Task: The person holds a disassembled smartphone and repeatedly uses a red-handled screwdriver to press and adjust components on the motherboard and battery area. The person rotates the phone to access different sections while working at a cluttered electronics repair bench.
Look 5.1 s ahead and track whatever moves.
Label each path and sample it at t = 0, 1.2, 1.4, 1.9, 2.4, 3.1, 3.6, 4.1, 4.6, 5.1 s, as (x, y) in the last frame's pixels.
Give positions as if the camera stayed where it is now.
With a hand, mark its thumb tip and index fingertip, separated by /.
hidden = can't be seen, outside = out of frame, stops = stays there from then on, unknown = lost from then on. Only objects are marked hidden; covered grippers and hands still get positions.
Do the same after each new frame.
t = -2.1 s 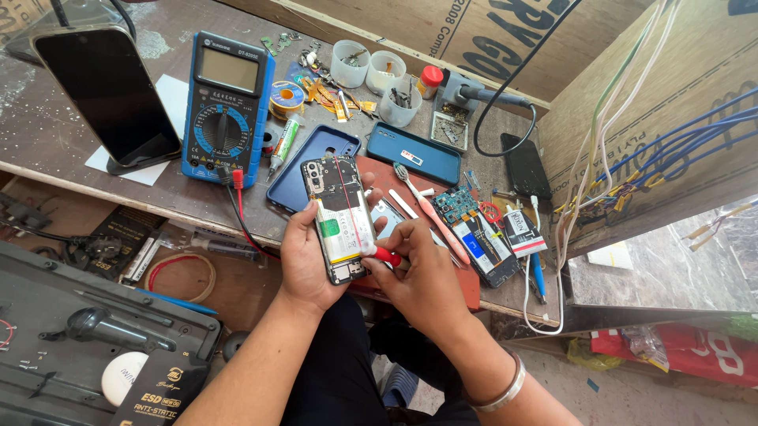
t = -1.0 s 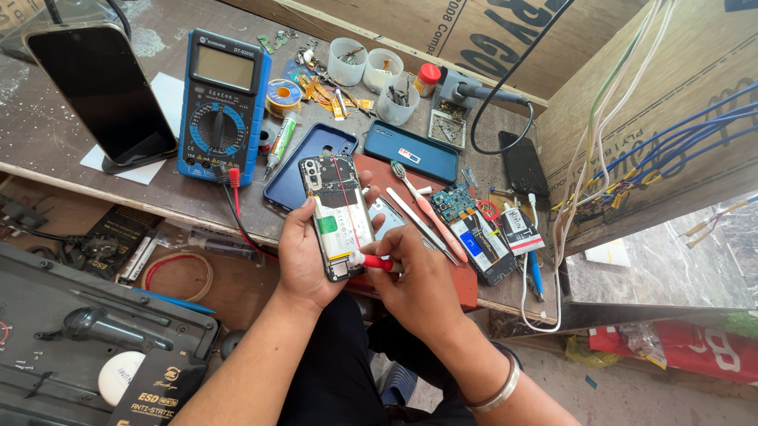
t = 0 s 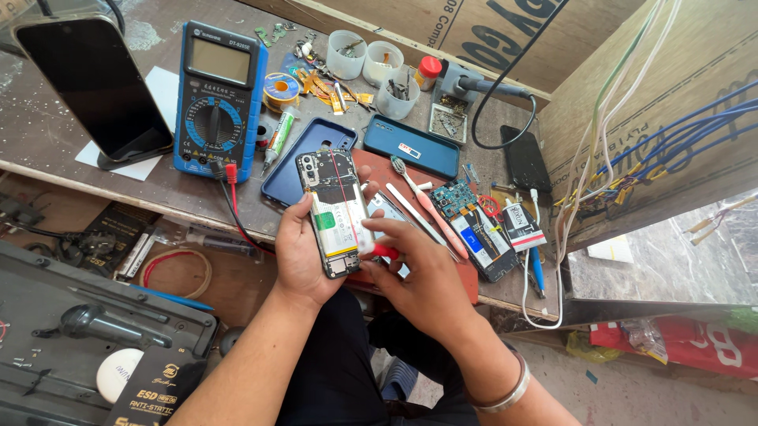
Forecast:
red-handled precision screwdriver: (384, 251) (385, 244) (408, 208) (409, 216) (395, 233) (399, 232) (398, 233) (396, 234) (403, 239) (449, 195)
right hand: (369, 265)/(370, 224) (371, 253)/(376, 225) (404, 228)/(420, 175) (386, 234)/(429, 188) (369, 249)/(415, 204) (385, 254)/(419, 222) (384, 249)/(419, 222) (391, 247)/(420, 223) (389, 246)/(422, 228) (454, 184)/(458, 145)

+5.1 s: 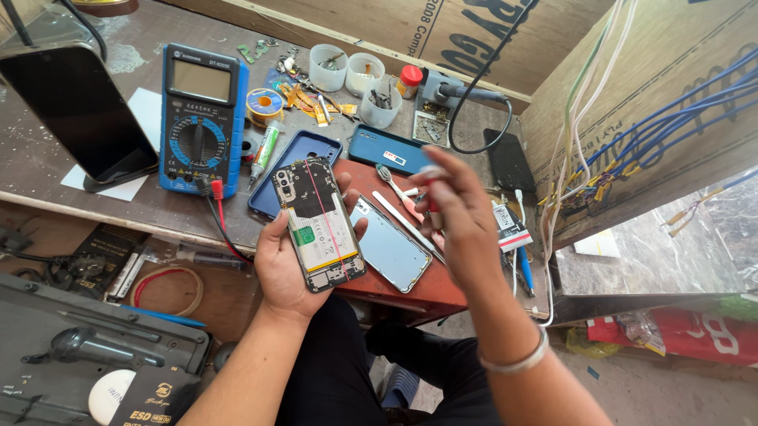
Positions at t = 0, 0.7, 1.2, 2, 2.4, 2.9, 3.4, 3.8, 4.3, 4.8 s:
disassembled smartphone with exposed battery: (319, 224) (316, 227) (320, 229) (343, 253) stops
red-handled precision screwdriver: (429, 199) (377, 210) (385, 196) (372, 179) (373, 180) (375, 178) (393, 143) (379, 147) stops
left hand: (285, 211)/(324, 171) (278, 209)/(322, 174) (283, 206)/(333, 179) (323, 219)/(367, 197) (325, 221)/(362, 192) (328, 218)/(373, 195) (323, 220)/(374, 206) (325, 221)/(364, 190) (322, 222)/(352, 182) (321, 222)/(348, 177)
right hand: (432, 188)/(434, 149) (374, 221)/(358, 185) (372, 208)/(391, 173) (345, 196)/(375, 159) (344, 195)/(373, 162) (351, 188)/(369, 156) (379, 154)/(415, 110) (365, 161)/(394, 117) stops

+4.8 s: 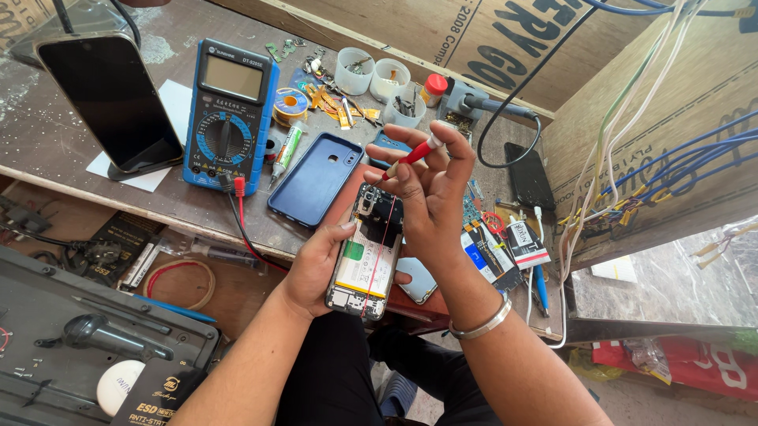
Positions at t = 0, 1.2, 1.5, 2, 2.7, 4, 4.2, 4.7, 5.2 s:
disassembled smartphone with exposed battery: (367, 252) (367, 250) (365, 252) (365, 250) (366, 249) (332, 225) (331, 225) (348, 231) (353, 236)
red-handled precision screwdriver: (417, 153) (386, 164) (402, 159) (393, 155) (402, 159) (397, 238) (393, 236) (430, 211) (416, 201)
left hand: (349, 221)/(377, 179) (352, 219)/(390, 199) (349, 219)/(395, 205) (350, 217)/(394, 207) (351, 219)/(396, 209) (296, 213)/(344, 171) (295, 213)/(345, 172) (318, 212)/(367, 179) (327, 214)/(379, 190)
right hand: (401, 166)/(431, 127) (382, 175)/(392, 141) (382, 162)/(408, 133) (380, 170)/(403, 135) (381, 161)/(405, 130) (383, 256)/(377, 220) (380, 254)/(373, 221) (410, 224)/(435, 184) (392, 207)/(423, 184)

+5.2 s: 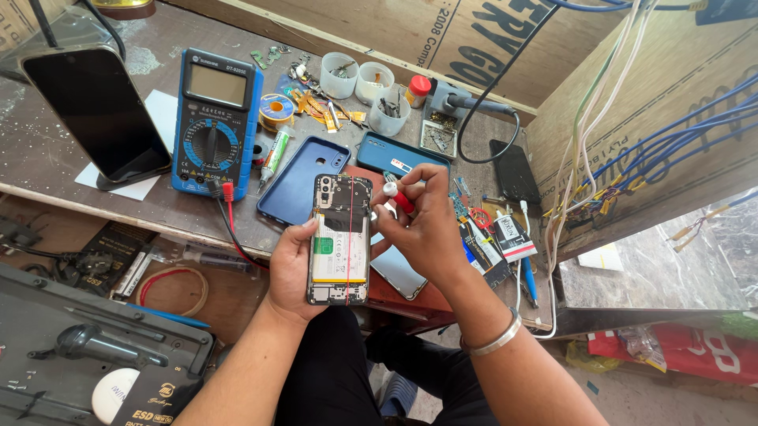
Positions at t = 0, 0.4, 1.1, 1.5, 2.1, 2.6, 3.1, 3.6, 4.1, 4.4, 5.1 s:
red-handled precision screwdriver: (402, 201) (410, 187) (406, 187) (433, 148) (429, 154) (424, 154) (397, 165) (404, 157) (408, 157) (407, 158) (425, 197)
right hand: (379, 209)/(407, 184) (387, 190)/(415, 170) (385, 191)/(410, 174) (420, 169)/(455, 113) (411, 168)/(455, 124) (405, 169)/(444, 125) (377, 182)/(408, 139) (394, 171)/(419, 140) (398, 168)/(422, 142) (397, 161)/(421, 139) (422, 217)/(412, 165)

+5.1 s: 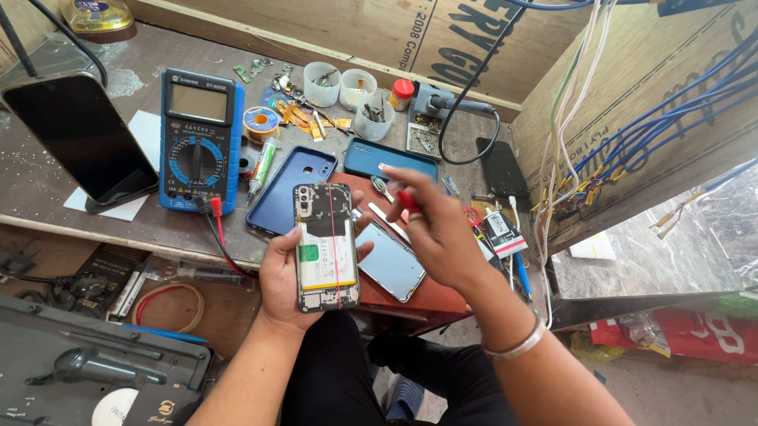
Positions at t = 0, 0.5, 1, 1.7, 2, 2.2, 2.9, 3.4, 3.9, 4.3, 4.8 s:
disassembled smartphone with exposed battery: (326, 247) (313, 234) (308, 230) (308, 220) (309, 215) (311, 217) (306, 221) (306, 220) (308, 217) stops
red-handled precision screwdriver: (407, 200) (382, 219) (411, 211) (451, 227) (422, 235) (385, 249) (355, 266) (356, 264) (380, 227) stops
left hand: (297, 226)/(340, 194) (282, 222)/(316, 180) (279, 219)/(310, 177) (268, 221)/(308, 175) (275, 213)/(311, 177) (278, 215)/(323, 182) (273, 214)/(317, 185) (272, 215)/(316, 186) (274, 211)/(314, 183) (265, 208)/(313, 176) (266, 209)/(312, 177)
right hand: (406, 219)/(393, 170) (379, 236)/(366, 205) (391, 225)/(412, 193) (428, 246)/(458, 216) (392, 262)/(430, 227) (356, 270)/(391, 238) (336, 271)/(364, 258) (337, 270)/(365, 254) (375, 243)/(391, 192) (367, 237)/(409, 193) (360, 241)/(399, 198)

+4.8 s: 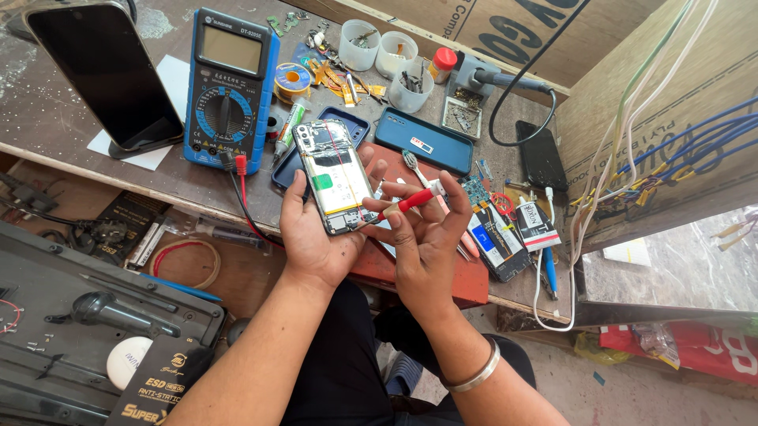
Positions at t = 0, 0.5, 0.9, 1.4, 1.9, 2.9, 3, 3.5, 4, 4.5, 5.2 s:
red-handled precision screwdriver: (415, 200) (419, 195) (416, 193) (415, 193) (415, 193) (389, 200) (393, 213) (396, 211) (394, 217) (388, 209) (504, 220)
right hand: (392, 214)/(438, 172) (396, 209)/(442, 169) (394, 207)/(438, 167) (393, 207)/(435, 165) (393, 207)/(439, 167) (374, 220)/(406, 185) (367, 223)/(404, 187) (374, 220)/(406, 188) (375, 224)/(403, 200) (379, 221)/(401, 188) (494, 231)/(527, 200)

